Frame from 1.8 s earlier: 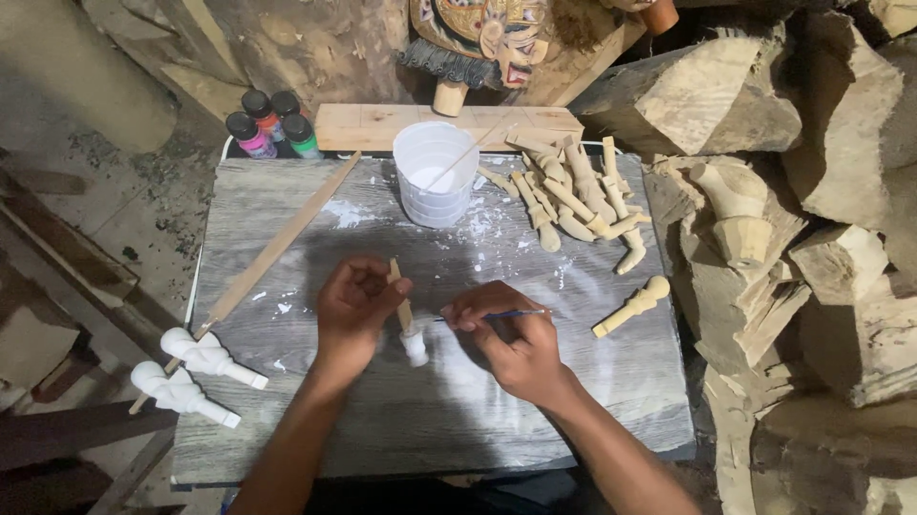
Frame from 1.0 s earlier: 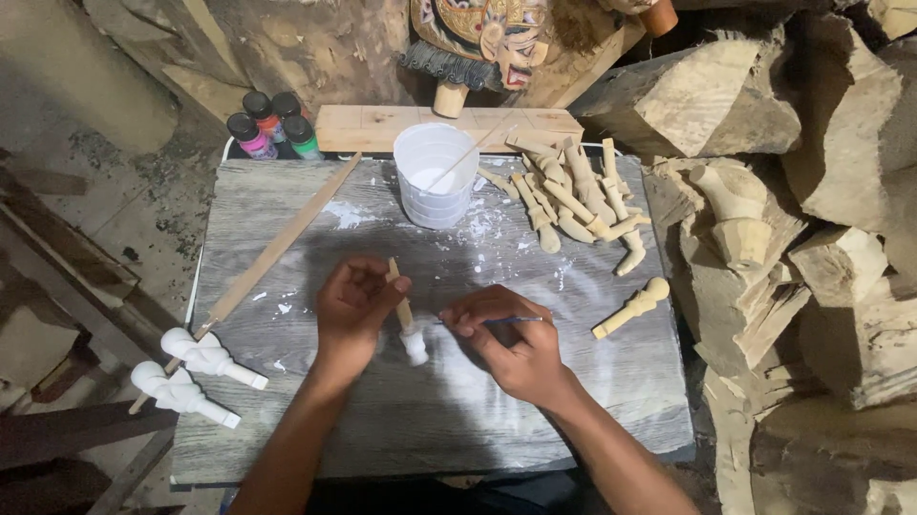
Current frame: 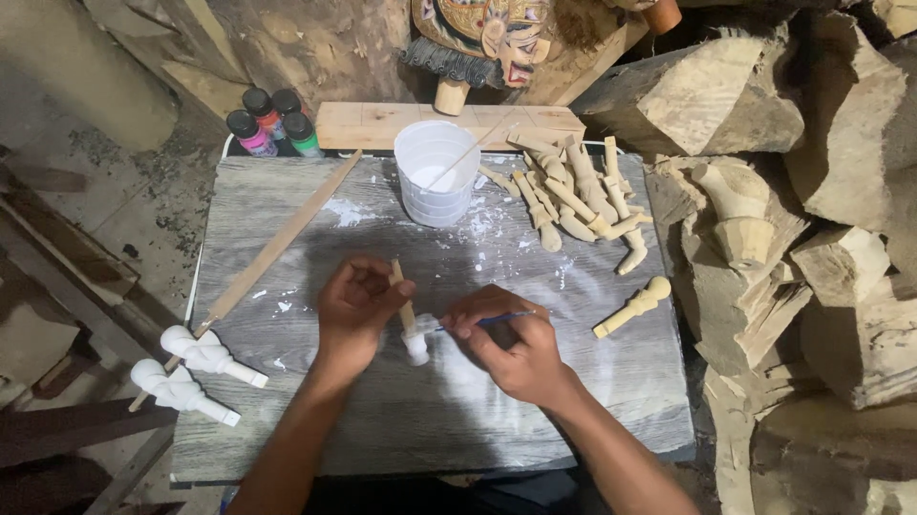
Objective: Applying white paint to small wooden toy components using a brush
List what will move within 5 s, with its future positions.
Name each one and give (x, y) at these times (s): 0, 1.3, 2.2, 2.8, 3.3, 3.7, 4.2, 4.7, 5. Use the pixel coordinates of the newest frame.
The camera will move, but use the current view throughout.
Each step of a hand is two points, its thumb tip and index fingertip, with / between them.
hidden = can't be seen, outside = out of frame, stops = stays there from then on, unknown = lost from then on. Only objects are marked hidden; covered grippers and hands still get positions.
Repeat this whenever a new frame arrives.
partly white-painted wooden puppet leg: (410, 323) (418, 316) (430, 285) (437, 264) (438, 259) (439, 269) (421, 254) stops
thin blue paintbrush: (481, 320) (494, 309) (536, 309) (554, 302) (584, 279) (571, 149) (447, 126) (420, 146) (418, 127)
left hand: (410, 283)/(389, 272) (398, 277)/(384, 268) (388, 271)/(378, 255) (401, 283)/(383, 276) (416, 297)/(396, 302) (414, 304)/(395, 310) (414, 299)/(397, 309) (400, 287)/(379, 292) (386, 277)/(369, 278)
right hand: (455, 321)/(461, 327) (472, 303)/(480, 309) (518, 302)/(527, 308) (545, 294)/(554, 302) (567, 264)/(584, 275) (547, 146)/(556, 133) (432, 131)/(434, 134) (421, 159)/(422, 158) (415, 140)/(409, 133)

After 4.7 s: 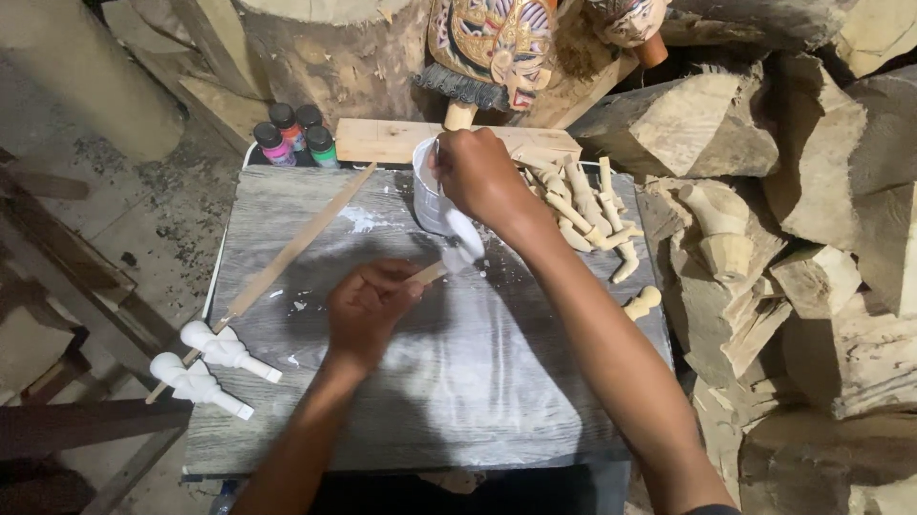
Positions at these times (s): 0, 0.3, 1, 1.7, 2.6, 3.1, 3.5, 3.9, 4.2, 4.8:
partly white-painted wooden puppet leg: (447, 263) (441, 261) (408, 232) (390, 224) (430, 236) (447, 254) (453, 256) stops
thin blue paintbrush: (438, 160) (440, 142) (514, 157) (525, 190) (516, 257) (530, 302) (529, 304) (523, 318) (532, 304) (525, 314)
left hand: (420, 287)/(401, 291) (407, 277)/(390, 278) (395, 271)/(388, 259) (405, 272)/(397, 254) (430, 295)/(416, 272) (439, 300)/(425, 284) stops
right hand: (439, 172)/(440, 171) (438, 154)/(432, 147) (508, 156)/(529, 148) (522, 189)/(546, 185) (518, 259)/(545, 253) (513, 301)/(547, 313) (513, 302)/(542, 317) (506, 317)/(533, 332) (524, 303)/(544, 318) (513, 315)/(533, 331)

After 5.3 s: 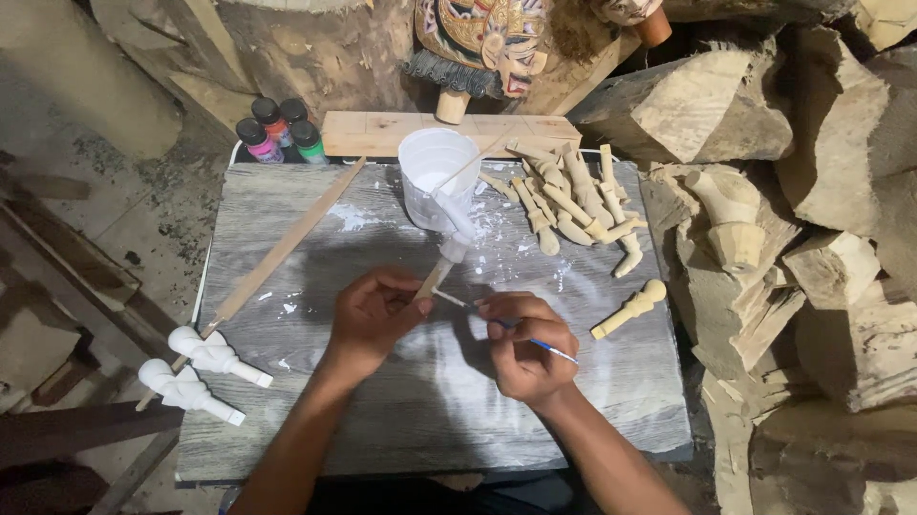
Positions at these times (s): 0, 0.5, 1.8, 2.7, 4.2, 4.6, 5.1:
partly white-painted wooden puppet leg: (447, 259) (444, 257) (427, 241) (428, 240) (436, 249) stops
thin blue paintbrush: (506, 325) (508, 317) (501, 289) (497, 305) (505, 304) (490, 313) (493, 312)
left hand: (427, 300)/(415, 285) (425, 299)/(412, 285) (415, 292)/(404, 278) stops
right hand: (486, 323)/(510, 340) (496, 315)/(513, 331) (485, 287)/(498, 305) (479, 301)/(495, 320) (492, 302)/(506, 317) (476, 313)/(485, 327) (477, 308)/(484, 325)

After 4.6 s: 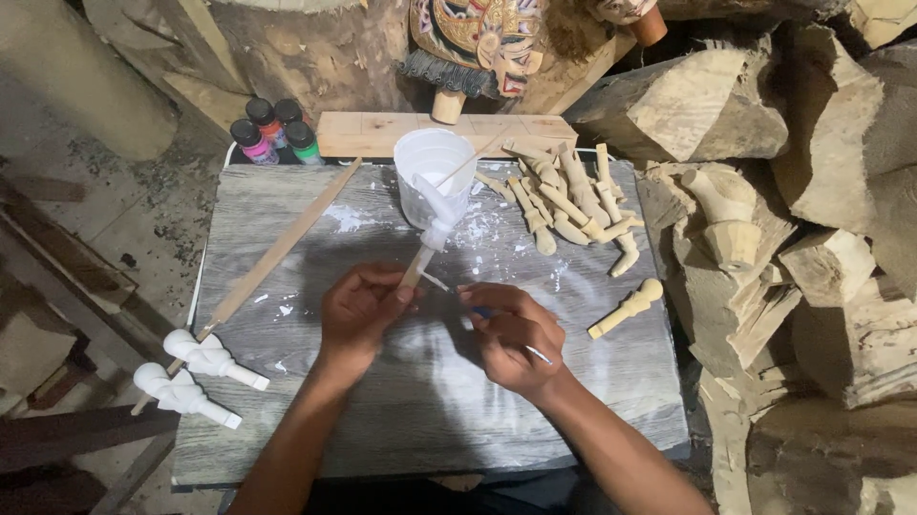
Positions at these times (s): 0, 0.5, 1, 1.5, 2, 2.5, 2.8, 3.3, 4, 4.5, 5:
thin blue paintbrush: (486, 315) (489, 314) (483, 319) (482, 323) (475, 327) (477, 326) (485, 320) (489, 314) (475, 330) (491, 315) (498, 313)
right hand: (472, 314)/(481, 328) (472, 310)/(480, 327) (470, 315)/(475, 331) (469, 318)/(471, 333) (464, 324)/(466, 342) (466, 320)/(466, 344) (470, 316)/(470, 332) (479, 313)/(475, 327) (464, 330)/(461, 346) (484, 314)/(476, 329) (488, 312)/(482, 327)

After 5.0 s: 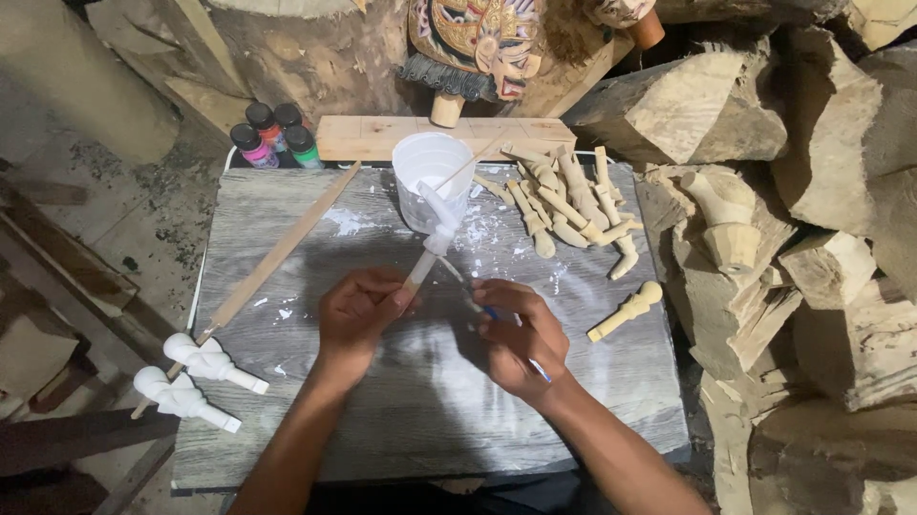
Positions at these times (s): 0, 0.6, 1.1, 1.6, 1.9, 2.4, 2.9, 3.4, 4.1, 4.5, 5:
thin blue paintbrush: (496, 316) (494, 319) (488, 328) (483, 337) (493, 328) (486, 339) (483, 335) (493, 327) stops
right hand: (486, 315)/(480, 330) (486, 321)/(484, 335) (477, 326)/(476, 343) (473, 336)/(470, 353) (481, 329)/(480, 346) (476, 333)/(473, 350) (473, 338)/(469, 352) (481, 329)/(479, 342) stops

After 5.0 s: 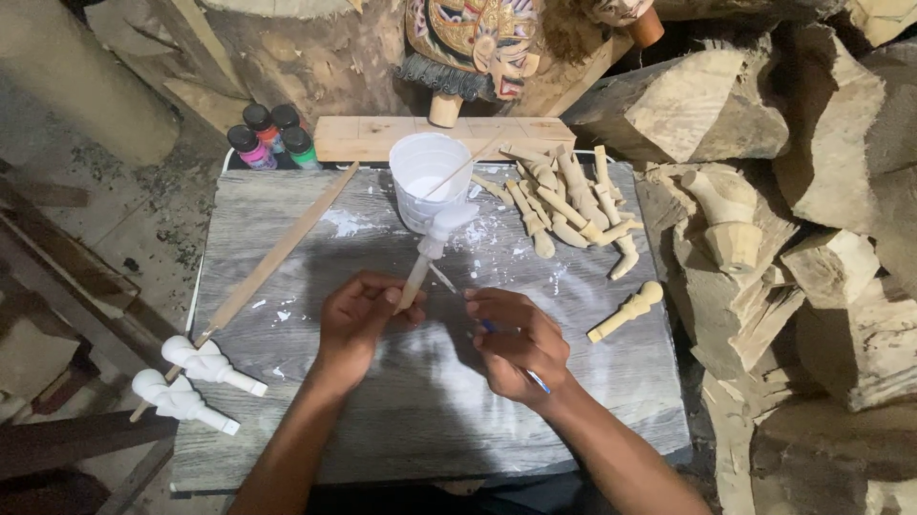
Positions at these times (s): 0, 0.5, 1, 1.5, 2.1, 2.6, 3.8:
left hand: (395, 291)/(405, 286) (396, 291)/(405, 286) (400, 295)/(402, 290) (404, 295)/(400, 289) stops

